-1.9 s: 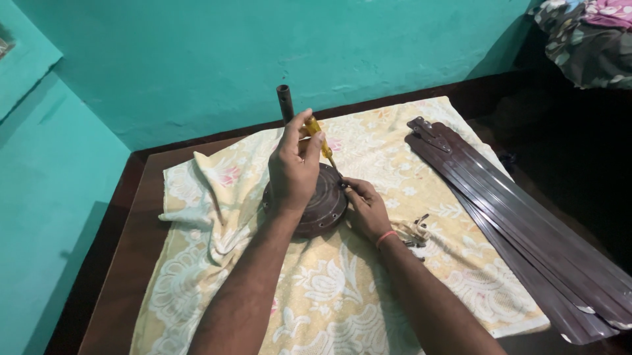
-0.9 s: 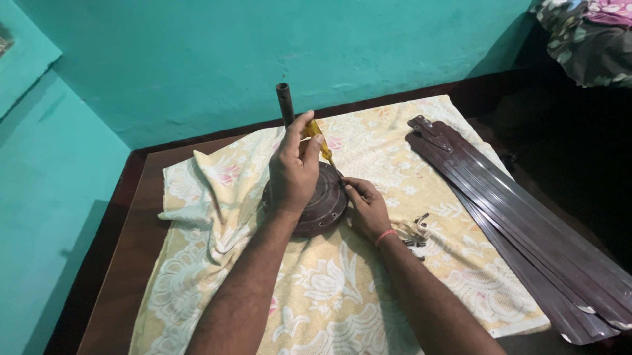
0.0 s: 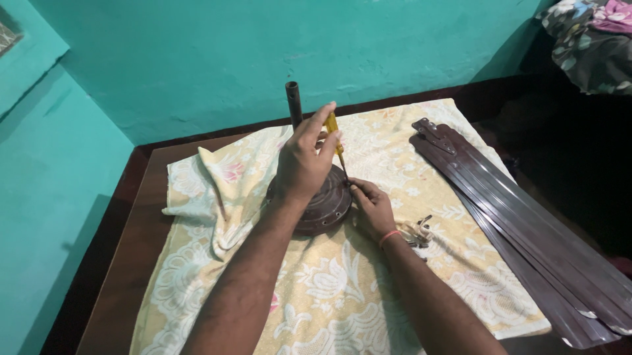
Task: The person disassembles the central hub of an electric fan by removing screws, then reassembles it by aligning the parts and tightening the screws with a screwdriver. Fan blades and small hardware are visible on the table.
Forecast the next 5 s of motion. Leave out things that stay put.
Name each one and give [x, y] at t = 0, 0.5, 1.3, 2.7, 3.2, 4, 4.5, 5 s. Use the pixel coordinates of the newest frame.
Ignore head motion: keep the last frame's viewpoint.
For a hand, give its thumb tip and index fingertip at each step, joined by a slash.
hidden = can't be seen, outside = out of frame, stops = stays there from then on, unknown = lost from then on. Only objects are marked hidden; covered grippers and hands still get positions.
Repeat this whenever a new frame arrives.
left hand: [336, 133]/[330, 103] [340, 129]/[334, 97] [338, 130]/[335, 97] [340, 132]/[336, 98] [345, 138]/[337, 103] [342, 136]/[333, 102] [350, 137]/[345, 102] [350, 141]/[350, 107]

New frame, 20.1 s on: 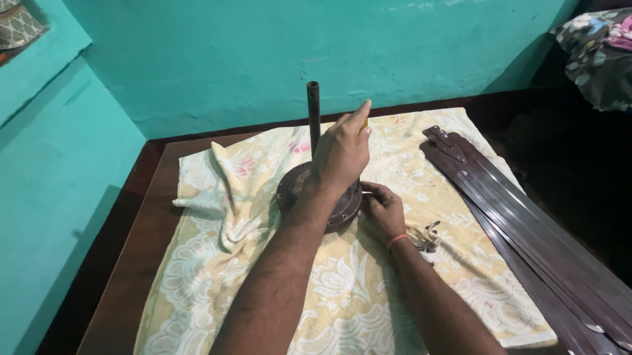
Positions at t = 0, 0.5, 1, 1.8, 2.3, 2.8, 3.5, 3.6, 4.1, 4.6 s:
yellow-handled screwdriver: [363, 136] [363, 137] [355, 142] [358, 144] [359, 144] [362, 143] [287, 155] [267, 169] [247, 208] [250, 208]
left hand: [370, 126]/[368, 97] [370, 130]/[368, 102] [367, 130]/[362, 100] [366, 132]/[365, 100] [366, 130]/[366, 97] [370, 134]/[369, 99] [295, 152]/[272, 122] [277, 164]/[255, 136] [262, 211]/[251, 194] [261, 212]/[251, 199]
right hand: [369, 198]/[361, 187] [370, 197]/[361, 186] [372, 198]/[362, 187] [372, 199]/[361, 186] [374, 200]/[362, 187] [375, 200]/[364, 188] [370, 198]/[361, 186] [365, 199]/[360, 187] [400, 205]/[396, 195] [430, 246]/[431, 237]

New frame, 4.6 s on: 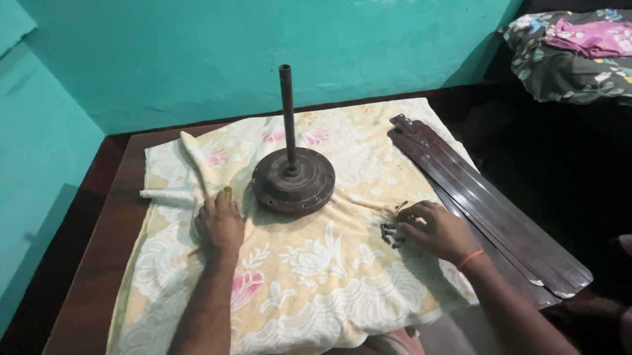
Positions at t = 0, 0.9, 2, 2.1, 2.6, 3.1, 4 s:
bunch of brass-coloured bolts: [393, 215] [390, 207] [295, 247] stops
right hand: [400, 227]/[401, 218] [392, 213]/[397, 210] [304, 256]/[300, 248] [307, 252]/[303, 244] [294, 164]/[300, 147] [290, 155]/[295, 150] [289, 137]/[289, 132]

